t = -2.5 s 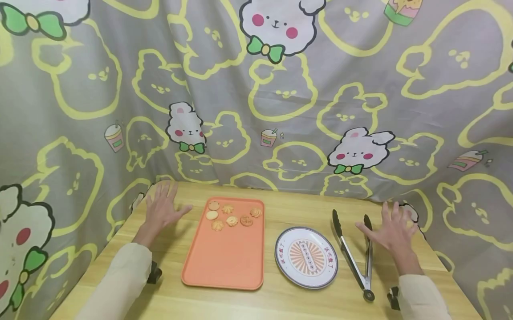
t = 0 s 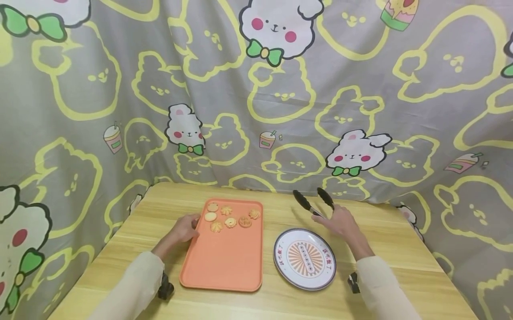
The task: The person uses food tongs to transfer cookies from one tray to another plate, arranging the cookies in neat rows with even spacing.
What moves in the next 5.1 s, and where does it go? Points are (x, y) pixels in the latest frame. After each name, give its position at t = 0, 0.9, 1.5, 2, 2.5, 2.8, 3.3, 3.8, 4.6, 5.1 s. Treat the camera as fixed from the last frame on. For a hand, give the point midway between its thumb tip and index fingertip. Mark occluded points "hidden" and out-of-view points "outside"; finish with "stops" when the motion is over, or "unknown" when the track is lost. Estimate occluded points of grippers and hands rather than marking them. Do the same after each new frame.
metal tongs with black tips: (325, 213) (282, 214) (276, 218) (275, 218) (274, 219) (276, 219) (276, 219) (285, 219) (319, 239) (322, 244)
golden ridged cookie: (254, 213) (254, 213) hidden hidden hidden (255, 214) (255, 214) (261, 212) (290, 227) (292, 235)
right hand: (326, 212) (279, 217) (272, 222) (273, 227) (272, 228) (274, 226) (274, 228) (281, 225) (317, 239) (320, 248)

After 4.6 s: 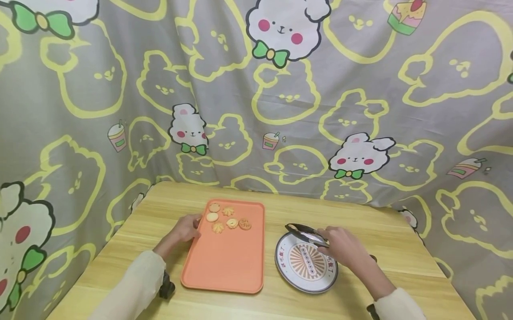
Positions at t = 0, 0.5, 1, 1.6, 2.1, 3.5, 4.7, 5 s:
metal tongs with black tips: (322, 242) (325, 247) (322, 249) (299, 234) (279, 230) (273, 231) (286, 230) (303, 233)
golden ridged cookie: (293, 229) (295, 237) (295, 243) stops
round brown patterned cookie: (244, 224) (244, 224) (244, 224) (244, 224) (244, 224) (246, 225) (259, 222) (273, 223)
right hand: (320, 242) (322, 250) (320, 251) (297, 239) (277, 235) (267, 236) (282, 233) (299, 237)

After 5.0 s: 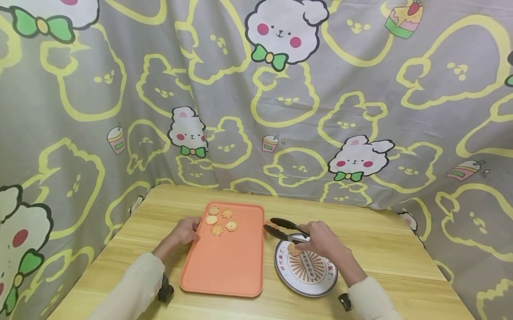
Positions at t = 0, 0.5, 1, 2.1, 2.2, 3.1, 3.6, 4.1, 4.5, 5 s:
metal tongs with black tips: (302, 236) (328, 244) (341, 258) (319, 239) (311, 236) (266, 228) (259, 228) (259, 229) (263, 229) (284, 236)
round brown patterned cookie: (273, 226) (295, 230) (309, 243) (310, 248) stops
pale round face cookie: (232, 226) (232, 226) (232, 226) (232, 226) (232, 226) (232, 226) (232, 226) (232, 225) (235, 224) (255, 228)
right hand: (299, 239) (326, 249) (342, 264) (317, 244) (310, 240) (263, 232) (256, 232) (255, 234) (260, 233) (285, 239)

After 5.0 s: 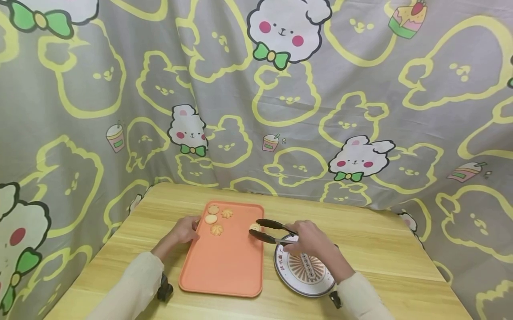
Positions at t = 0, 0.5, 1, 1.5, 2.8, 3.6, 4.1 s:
metal tongs with black tips: (285, 236) (312, 251) (323, 268) (322, 272) (258, 232) (243, 234) (243, 235)
pale round face cookie: (255, 228) (277, 240) (287, 255) (287, 261) stops
right hand: (285, 239) (312, 255) (326, 273) (325, 276) (255, 236) (239, 238) (240, 240)

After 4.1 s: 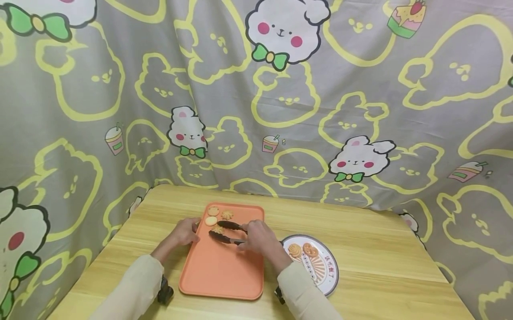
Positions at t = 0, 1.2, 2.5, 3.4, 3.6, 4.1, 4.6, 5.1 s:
metal tongs with black tips: (243, 236) (284, 246) (338, 275) (328, 265) (316, 256) (277, 236) (260, 226) (252, 223)
golden leaf-shaped cookie: (217, 229) (254, 237) (305, 260) stops
right hand: (240, 242) (282, 250) (341, 281) (331, 269) (315, 260) (276, 239) (256, 233) (248, 231)

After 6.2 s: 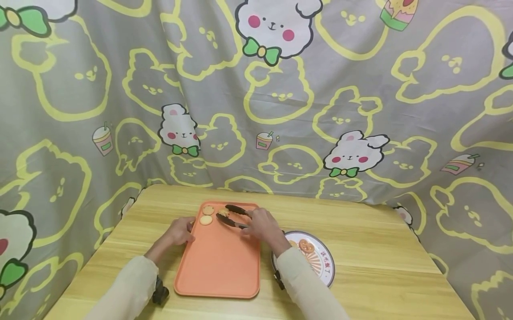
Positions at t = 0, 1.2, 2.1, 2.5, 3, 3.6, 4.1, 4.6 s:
metal tongs with black tips: (247, 220) (293, 240) (338, 265) (350, 274) (354, 277) (326, 262) (284, 245) (255, 233)
small golden flower-shaped cookie: (224, 212) (263, 226) (306, 249) (313, 254) (317, 258) stops
right hand: (243, 224) (294, 243) (342, 270) (353, 281) (356, 282) (328, 266) (285, 248) (251, 238)

